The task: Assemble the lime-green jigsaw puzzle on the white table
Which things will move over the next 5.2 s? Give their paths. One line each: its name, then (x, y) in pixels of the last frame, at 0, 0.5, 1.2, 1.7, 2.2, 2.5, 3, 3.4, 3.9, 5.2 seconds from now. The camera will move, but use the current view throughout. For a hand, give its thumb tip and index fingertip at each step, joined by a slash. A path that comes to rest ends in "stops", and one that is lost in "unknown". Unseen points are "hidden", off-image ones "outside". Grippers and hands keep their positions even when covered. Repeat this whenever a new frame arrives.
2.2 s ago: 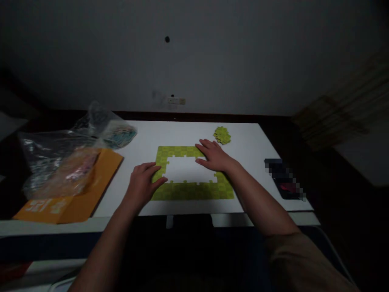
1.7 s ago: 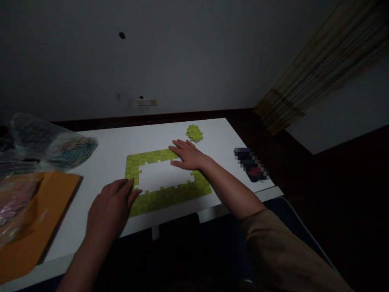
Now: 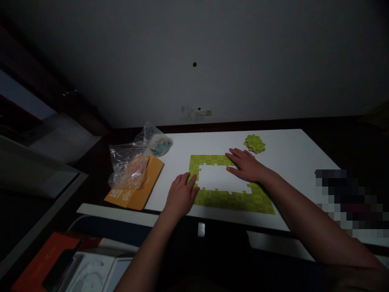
pile of lime-green puzzle pieces: (255, 144) (255, 144) (255, 144) (255, 144) (255, 144) (255, 144) (255, 144) (252, 141) hidden (293, 188)
left hand: (196, 187)/(196, 176) (196, 187)/(196, 176) (216, 174)/(211, 162) (201, 169)/(199, 159) (201, 160)/(199, 151) (226, 173)/(224, 159) (213, 166)/(209, 153) (212, 168)/(210, 156) (212, 169)/(210, 157) (202, 163)/(206, 154)

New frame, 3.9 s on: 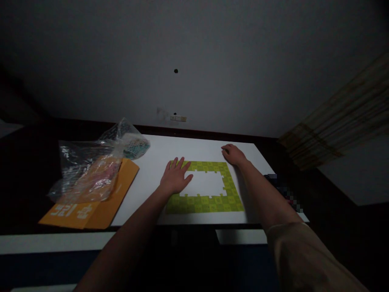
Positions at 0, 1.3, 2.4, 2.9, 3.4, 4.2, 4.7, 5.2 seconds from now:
lime-green puzzle piece: hidden (214, 175) (191, 173) (190, 179) (191, 180) (187, 188) (198, 168) (201, 168)
left hand: (192, 175)/(189, 163) (182, 169)/(186, 160) (184, 167)/(187, 164) (173, 168)/(181, 163) (172, 167)/(181, 164) (174, 168)/(183, 165) (177, 169)/(184, 169) (178, 169)/(183, 169)
right hand: (223, 152)/(221, 149) (210, 180)/(212, 158) (197, 176)/(193, 171) (195, 177)/(194, 174) (195, 177)/(194, 174) (189, 185)/(189, 183) (204, 168)/(205, 165) (207, 166)/(207, 162)

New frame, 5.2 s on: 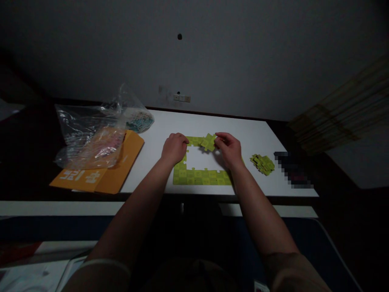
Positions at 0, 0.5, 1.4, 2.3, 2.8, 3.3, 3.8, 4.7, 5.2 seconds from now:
pile of lime-green puzzle pieces: (263, 164) (263, 164) hidden (259, 166) (232, 149) (194, 137) (191, 143) (197, 129) (198, 131)
lime-green puzzle piece: (208, 143) (204, 145) (186, 137) (181, 136) (193, 139) hidden hidden hidden hidden
lime-green puzzle piece: hidden hidden hidden hidden (262, 171) (262, 171) (256, 168) (211, 129) (216, 127)
left hand: (184, 144)/(189, 145) (204, 159)/(202, 136) (190, 144)/(184, 129) (186, 142)/(179, 131) (202, 147)/(195, 139) (200, 144)/(198, 132) (196, 137)/(191, 132) (203, 126)/(201, 123) (205, 131)/(201, 128)
right hand: (215, 140)/(215, 136) (209, 141)/(212, 142) (249, 145)/(246, 140) (255, 166)/(255, 163) (231, 142)/(233, 143) (198, 122)/(185, 126) (256, 179)/(253, 166) (215, 131)/(211, 129) (217, 130)/(217, 123)

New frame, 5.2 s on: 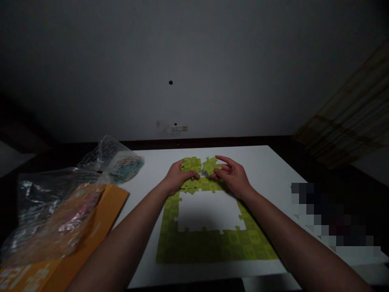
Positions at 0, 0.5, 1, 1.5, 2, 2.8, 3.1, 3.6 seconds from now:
pile of lime-green puzzle pieces: (191, 172) (190, 170) (193, 174) (194, 169) (195, 174) (190, 171) (184, 171) (172, 169)
lime-green puzzle piece: (211, 165) (220, 162) (218, 166) (216, 169) stops
lime-green puzzle piece: hidden hidden (200, 166) (223, 159) stops
lime-green puzzle piece: hidden hidden hidden hidden (204, 166) (228, 164) (233, 170) (233, 170)
left hand: (199, 172)/(195, 166) (199, 170)/(193, 164) (205, 177)/(199, 166) (202, 170)/(198, 165) (206, 174)/(200, 168) (201, 167)/(195, 168) (196, 166)/(191, 165) (181, 157)/(176, 159)
right hand: (213, 169)/(213, 158) (221, 161)/(220, 157) (204, 169)/(204, 163) (225, 158)/(225, 155) (211, 169)/(210, 164) (224, 158)/(226, 155) (193, 160)/(194, 159) (181, 157)/(180, 162)

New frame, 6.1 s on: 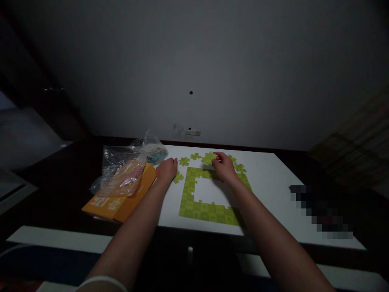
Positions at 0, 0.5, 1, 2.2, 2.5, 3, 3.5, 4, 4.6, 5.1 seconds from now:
lime-green puzzle piece: (241, 168) (241, 168) (237, 165) (245, 158) (232, 168) (230, 171) (247, 166) (242, 167) stops
lime-green puzzle piece: (209, 159) (261, 178) hidden (259, 178) stops
left hand: (176, 158)/(174, 164) (191, 170)/(189, 161) (193, 164)/(190, 156) (200, 167)/(202, 161) (199, 167)/(201, 160) (189, 160)/(192, 153) (186, 159)/(187, 155) (187, 162)/(185, 155) (186, 160)/(184, 157) (188, 163)/(185, 157)
right hand: (214, 160)/(212, 154) (266, 178)/(265, 174) (240, 163)/(235, 162) (245, 158)/(248, 156) (232, 167)/(233, 162) (233, 166)/(233, 166) (250, 164)/(250, 164) (248, 164)/(245, 165) stops

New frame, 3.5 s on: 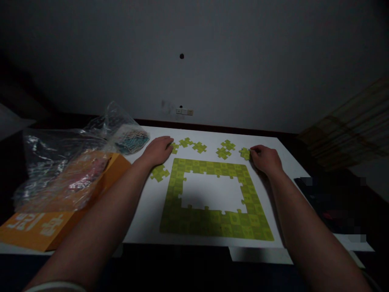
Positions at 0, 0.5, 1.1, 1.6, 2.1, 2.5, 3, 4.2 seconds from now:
right hand: (250, 151)/(249, 150) (247, 151)/(243, 151) (250, 152)/(244, 152) (250, 152)/(244, 152) (222, 157)/(217, 149) (223, 157)/(220, 148) (224, 158)/(220, 149) (224, 158)/(222, 152)

